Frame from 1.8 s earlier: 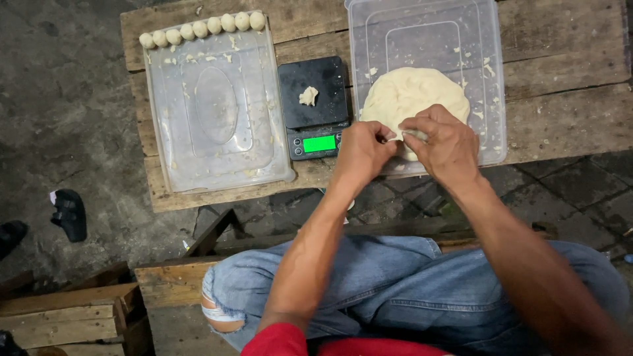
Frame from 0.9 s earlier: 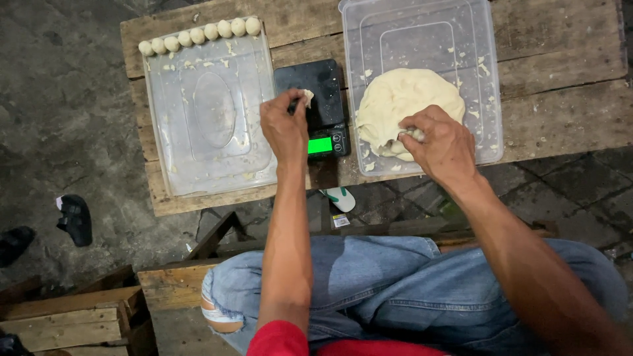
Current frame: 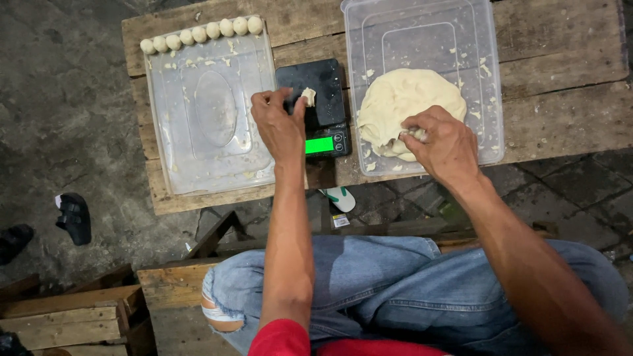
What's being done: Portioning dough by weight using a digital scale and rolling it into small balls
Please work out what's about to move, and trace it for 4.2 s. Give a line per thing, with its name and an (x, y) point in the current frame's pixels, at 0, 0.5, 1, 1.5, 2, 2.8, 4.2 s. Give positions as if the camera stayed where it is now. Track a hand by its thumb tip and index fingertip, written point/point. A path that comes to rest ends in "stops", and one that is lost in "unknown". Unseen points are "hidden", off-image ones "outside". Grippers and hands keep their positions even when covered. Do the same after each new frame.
left hand: (303, 103)/(294, 97) (277, 98)/(274, 91) (397, 208)/(396, 207) (382, 165)/(375, 149) (387, 144)/(382, 135) (324, 119)/(320, 109) (301, 104)/(303, 100)
right hand: (404, 138)/(405, 127) (411, 135)/(411, 125) (407, 185)/(408, 186) (414, 156)/(417, 152) (405, 150)/(397, 132) (396, 149)/(396, 136) (403, 147)/(404, 135)

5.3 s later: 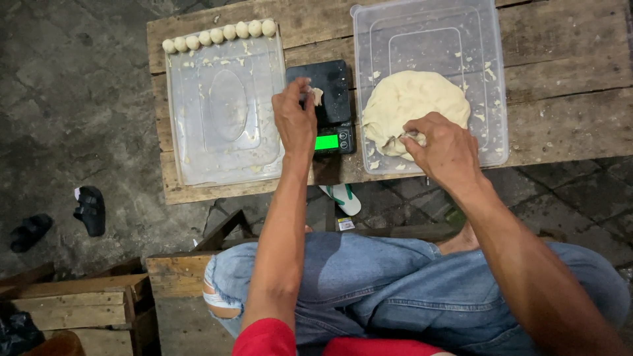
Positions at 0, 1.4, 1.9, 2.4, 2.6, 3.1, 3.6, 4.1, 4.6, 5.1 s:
left hand: (312, 96)/(308, 84) (292, 73)/(292, 79) (272, 82)/(276, 66) (308, 92)/(308, 91) (294, 97)/(295, 89) (317, 98)/(313, 93) (311, 94)/(312, 92) (315, 84)/(315, 81) (417, 119)/(418, 109) (413, 118)/(415, 107)
right hand: (406, 138)/(408, 128) (414, 122)/(423, 124) (423, 114)/(425, 110) (417, 122)/(419, 117) (419, 122)/(419, 118) (417, 126)/(417, 121) (417, 123)/(418, 120) (419, 120)/(420, 117) (427, 109)/(423, 112) (425, 109)/(428, 110)

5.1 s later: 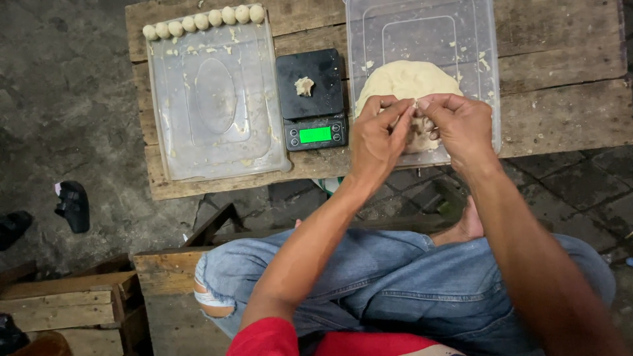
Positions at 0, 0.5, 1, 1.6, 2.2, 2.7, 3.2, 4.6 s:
small dough portion: (304, 86) (304, 86) (304, 86) (304, 86) (304, 86) (307, 86) (313, 88) (390, 128)
left hand: (408, 111)/(411, 99) (392, 101)/(392, 97) (298, 89)/(298, 86) (280, 91)/(279, 80) (285, 96)/(280, 80) (307, 94)/(301, 89) (312, 100)/(308, 84) (380, 126)/(388, 121)
right hand: (420, 101)/(423, 103) (423, 103)/(415, 100) (418, 106)/(414, 99) (417, 106)/(417, 97) (443, 117)/(440, 106) (451, 137)/(448, 125) (406, 139)/(403, 124) (401, 134)/(398, 131)

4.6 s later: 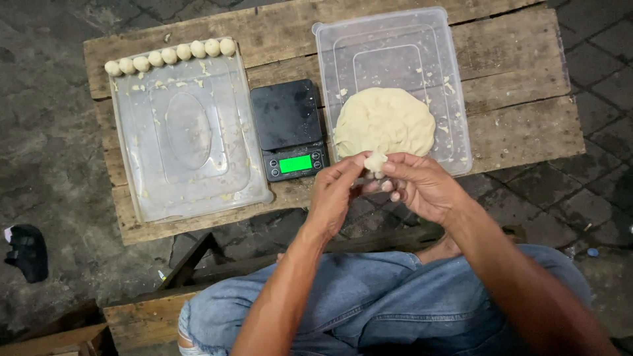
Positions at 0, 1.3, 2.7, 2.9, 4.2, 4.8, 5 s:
left hand: (365, 159)/(371, 153) (381, 177)/(367, 155) (349, 157)/(363, 147) (364, 170)/(388, 154) (330, 169)/(364, 138) (350, 171)/(383, 148) (346, 161)/(375, 142)
right hand: (385, 164)/(381, 161) (385, 155)/(384, 145) (352, 197)/(354, 153) (378, 201)/(364, 145) (331, 246)/(315, 191) (355, 206)/(343, 163) (334, 235)/(321, 193)

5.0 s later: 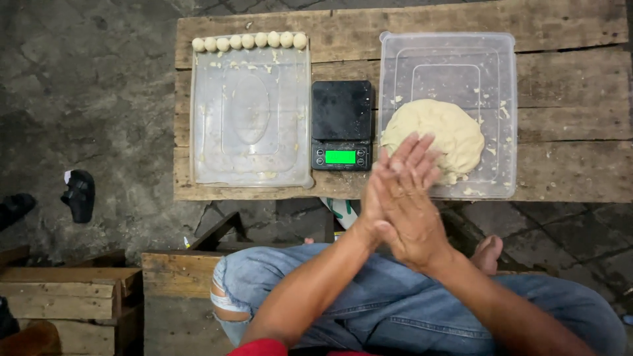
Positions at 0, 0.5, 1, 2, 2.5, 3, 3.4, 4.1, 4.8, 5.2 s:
small dough portion: hidden hidden hidden (249, 57) (194, 59) (199, 57) stops
left hand: (397, 157)/(427, 145) (421, 184)/(440, 175) (432, 183)/(440, 176) (253, 62)/(241, 52) (199, 64)/(182, 53) (202, 61)/(187, 50) (198, 62)/(182, 52) (404, 174)/(401, 149) (412, 170)/(409, 161) (417, 177)/(402, 154)
right hand: (377, 219)/(373, 177) (388, 207)/(385, 157) (420, 171)/(429, 127) (478, 171)/(470, 147) (463, 167)/(459, 146) (455, 167)/(455, 149) (459, 167)/(462, 150) (451, 171)/(453, 152) (423, 185)/(420, 148) (425, 179)/(421, 147)

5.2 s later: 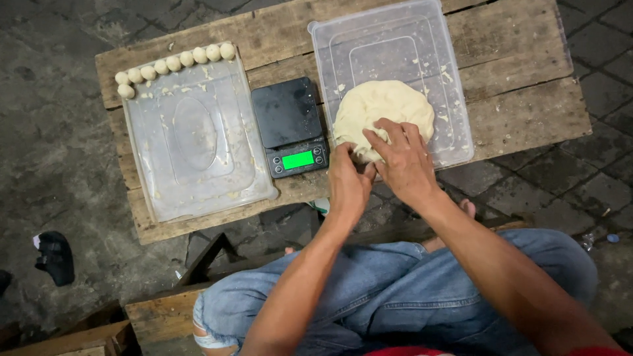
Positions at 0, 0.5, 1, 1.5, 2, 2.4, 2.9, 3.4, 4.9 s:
small dough portion: hidden hidden (358, 157) (358, 162) (354, 148) (382, 137) (379, 138) (382, 137) (369, 138)
left hand: (372, 164)/(352, 144) (361, 165)/(364, 143) (363, 160)/(360, 153) (369, 169)/(365, 161) (349, 138)/(357, 134) (366, 150)/(375, 135) (370, 166)/(373, 132) (366, 156)/(374, 139) (369, 149)/(368, 130)
right hand: (380, 163)/(368, 134) (378, 163)/(366, 134) (370, 153)/(361, 144) (375, 149)/(366, 145) (358, 158)/(371, 114) (377, 141)/(378, 128) (369, 147)/(379, 125) (386, 132)/(390, 123) (382, 149)/(381, 131)

